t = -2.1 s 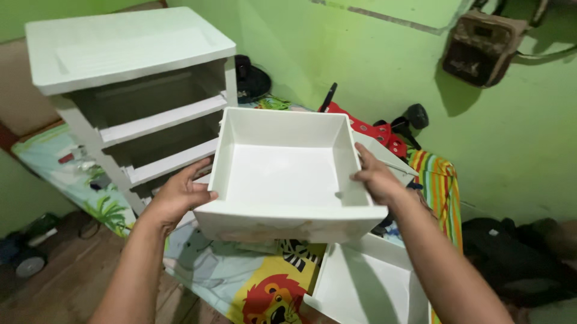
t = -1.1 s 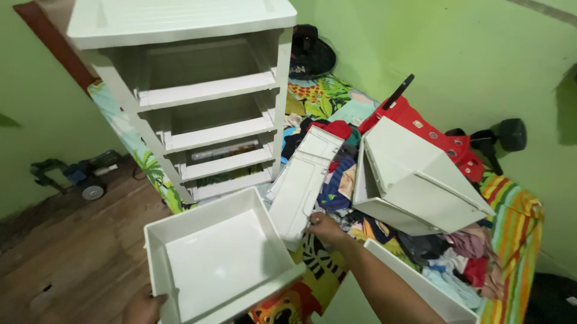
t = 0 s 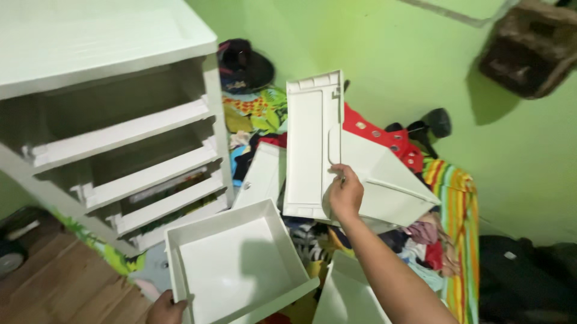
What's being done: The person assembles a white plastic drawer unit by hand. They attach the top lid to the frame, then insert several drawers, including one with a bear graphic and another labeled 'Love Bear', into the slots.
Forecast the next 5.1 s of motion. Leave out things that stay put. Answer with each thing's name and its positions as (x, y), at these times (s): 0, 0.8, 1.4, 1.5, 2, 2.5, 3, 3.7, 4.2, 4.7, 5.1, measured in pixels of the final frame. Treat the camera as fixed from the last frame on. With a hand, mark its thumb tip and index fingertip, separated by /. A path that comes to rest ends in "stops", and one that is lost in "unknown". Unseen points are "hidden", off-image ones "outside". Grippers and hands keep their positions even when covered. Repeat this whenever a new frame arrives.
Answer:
white assembled drawer with printed front: (239, 265) (250, 314) stops
drawer front panel with bee-striped bear: (312, 146) (293, 159) (266, 157) (261, 137) (261, 74) (280, 80) (322, 125) (301, 135) (310, 138) (312, 148) (334, 146)
white plastic drawer body: (383, 184) (383, 184) (375, 171) (392, 168) (398, 206) (397, 214) (362, 227) (343, 248) (335, 233) (356, 235) (348, 246)
left hand: (190, 299)/(176, 291) (284, 184)/(285, 167) (259, 188)/(260, 170) (257, 177)/(256, 160) (249, 144)/(247, 113) (248, 151)/(243, 116) (263, 189)/(260, 149) (249, 208)/(246, 161) (254, 210)/(250, 157) (243, 224)/(251, 178) (274, 252)/(265, 181)
right hand: (339, 178)/(335, 168) (338, 183)/(336, 168) (386, 165)/(396, 161) (408, 143)/(420, 136) (456, 106)/(457, 105) (426, 114)/(424, 111) (398, 105)/(396, 75) (377, 124)/(374, 95) (372, 104)/(369, 73) (368, 105)/(356, 83) (383, 91)/(368, 90)

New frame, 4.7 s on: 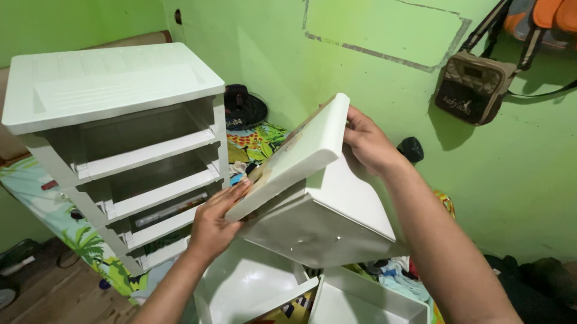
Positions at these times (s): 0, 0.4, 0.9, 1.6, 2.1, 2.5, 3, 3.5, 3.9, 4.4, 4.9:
drawer front panel with bee-striped bear: (293, 157) (307, 153) (314, 162) (302, 200) (295, 218) (296, 212) (295, 203) (282, 170) (285, 183) (294, 171) (345, 175)
white plastic drawer body: (325, 216) (318, 221) (313, 226) (293, 281) (287, 301) (282, 293) (277, 272) (260, 224) (254, 222) (227, 204) (228, 191)
left hand: (240, 220)/(247, 181) (264, 237)/(257, 179) (169, 211)/(188, 180) (201, 208)/(226, 213) (210, 218)/(234, 230) (209, 214)/(229, 228) (206, 172)/(227, 178) (199, 136)/(219, 137) (237, 137)/(246, 152) (222, 118)/(232, 150) (309, 132)/(300, 134)
right hand: (332, 126)/(324, 111) (342, 116)/(333, 116) (386, 108)/(375, 110) (349, 204)/(339, 209) (338, 226)/(327, 228) (349, 203)/(339, 199) (349, 197)/(342, 188) (361, 161)/(355, 152) (276, 150)/(273, 147) (306, 133)/(290, 142) (331, 130)/(310, 136)

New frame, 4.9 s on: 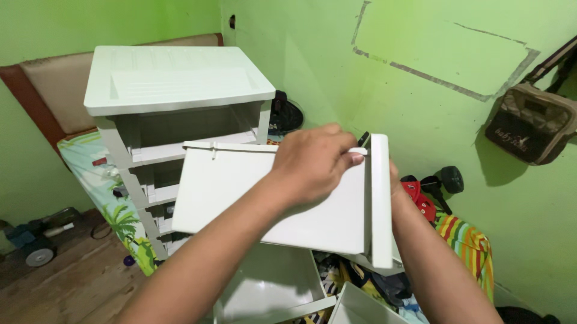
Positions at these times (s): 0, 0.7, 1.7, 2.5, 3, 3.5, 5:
drawer front panel with bee-striped bear: (380, 200) (388, 232) (419, 207) (349, 179) (322, 154) (305, 148) (308, 145)
white plastic drawer body: (275, 200) (280, 211) (272, 207) (272, 220) (271, 207) (266, 215) (267, 222)
left hand: (359, 154)/(348, 154) (363, 176)/(360, 171) (319, 173)/(308, 168) (314, 182)/(304, 178) (284, 141)/(274, 119) (263, 128)/(260, 121) (268, 133)/(263, 126)
right hand: (372, 153)/(350, 155) (370, 157)/(366, 169) (395, 156)/(386, 158) (379, 179)/(368, 173) (361, 176)/(355, 177) (339, 194)/(345, 173) (342, 178)/(339, 158)

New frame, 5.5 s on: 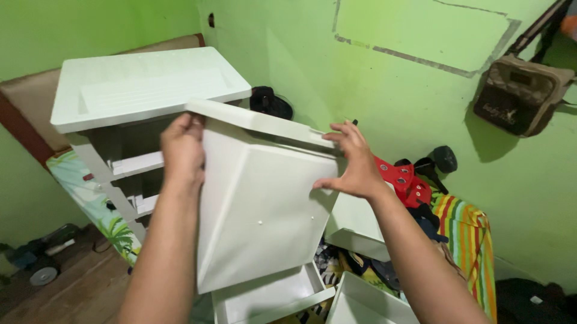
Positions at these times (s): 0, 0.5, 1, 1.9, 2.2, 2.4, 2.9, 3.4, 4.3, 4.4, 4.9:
drawer front panel with bee-striped bear: (266, 126) (269, 122) (260, 122) (289, 142) (281, 147) (285, 172) (280, 210) (280, 216) (268, 226) (270, 230) (282, 204)
white plastic drawer body: (261, 209) (275, 220) (269, 222) (299, 233) (293, 234) (291, 254) (293, 295) (289, 301) (276, 314) (282, 323) (302, 304)
left hand: (199, 117)/(206, 110) (178, 135)/(186, 114) (170, 138)/(180, 134) (213, 154)/(200, 137) (224, 163)/(198, 145) (221, 189)/(203, 177) (225, 235)/(213, 214) (235, 253)/(227, 216) (265, 263)/(251, 225) (280, 269)/(269, 229) (262, 241)/(263, 224)
right hand: (314, 188)/(325, 137) (378, 141)/(367, 126) (382, 144)/(373, 121) (393, 139)/(375, 141) (398, 139)/(371, 144) (374, 168)/(369, 166) (359, 199)/(356, 206) (347, 215)/(345, 212) (333, 221)/(333, 212) (317, 226)/(320, 216) (347, 215)/(323, 213)

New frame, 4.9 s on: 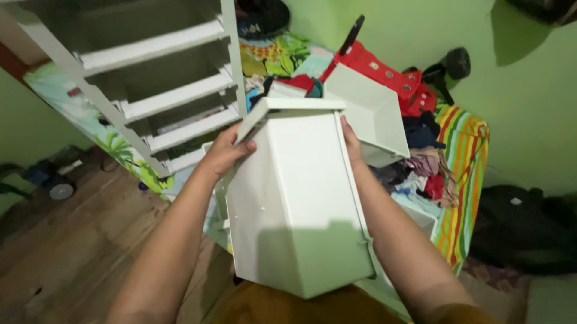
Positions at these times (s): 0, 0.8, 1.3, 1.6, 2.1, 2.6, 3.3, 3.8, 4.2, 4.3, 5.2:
drawer front panel with bee-striped bear: (275, 108) (244, 114) (244, 107) (249, 106) (261, 117) (256, 127) (240, 148) (238, 129) (236, 117) (240, 114) (226, 69)
white plastic drawer body: (298, 202) (278, 217) (279, 223) (280, 223) (289, 210) (286, 214) (264, 219) (262, 208) (255, 202) (257, 201) (278, 184)
left hand: (255, 145)/(256, 131) (214, 149)/(232, 138) (298, 142)/(260, 112) (297, 142)/(263, 117) (213, 133)/(208, 126) (192, 145)/(196, 143) (196, 170)/(192, 169) (201, 191)/(200, 191) (207, 191)/(193, 185) (205, 190)/(190, 186) (301, 115)/(291, 102)
right hand: (344, 118)/(319, 118) (300, 123)/(283, 105) (286, 119)/(279, 118) (297, 118)/(278, 115) (342, 117)/(332, 112) (329, 139)/(330, 124) (314, 160)/(319, 147) (310, 162)/(312, 165) (302, 157)/(302, 159) (301, 161)/(306, 161) (319, 141)/(329, 120)

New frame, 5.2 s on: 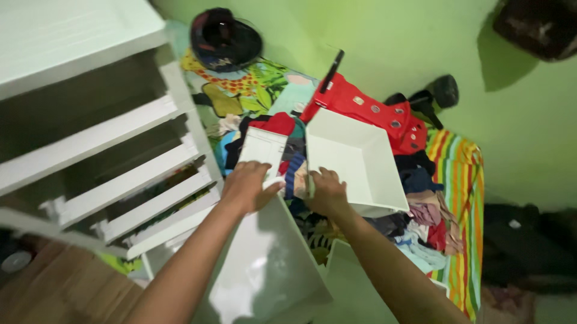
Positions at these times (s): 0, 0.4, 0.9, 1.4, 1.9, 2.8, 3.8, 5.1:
white ribbed drawer front panel: (263, 153) (263, 153) (246, 161) (247, 169) (243, 165) (255, 167) (270, 70) (252, 178)
white plastic drawer body: (353, 164) (348, 157) (340, 157) (339, 153) (340, 149) (346, 144) (376, 194) (371, 303)
left hand: (279, 186)/(266, 167) (281, 159)/(273, 149) (273, 177)/(265, 175) (276, 186)/(268, 185) (271, 167)/(266, 164) (241, 156)/(236, 155) (258, 96)/(261, 93) (289, 290)/(263, 236)
right hand: (305, 200)/(312, 172) (320, 215)/(322, 185) (320, 203)/(323, 198) (319, 180)/(323, 175) (321, 174)/(325, 168) (324, 170)/(326, 164) (291, 153)/(299, 129) (281, 168)/(293, 147)

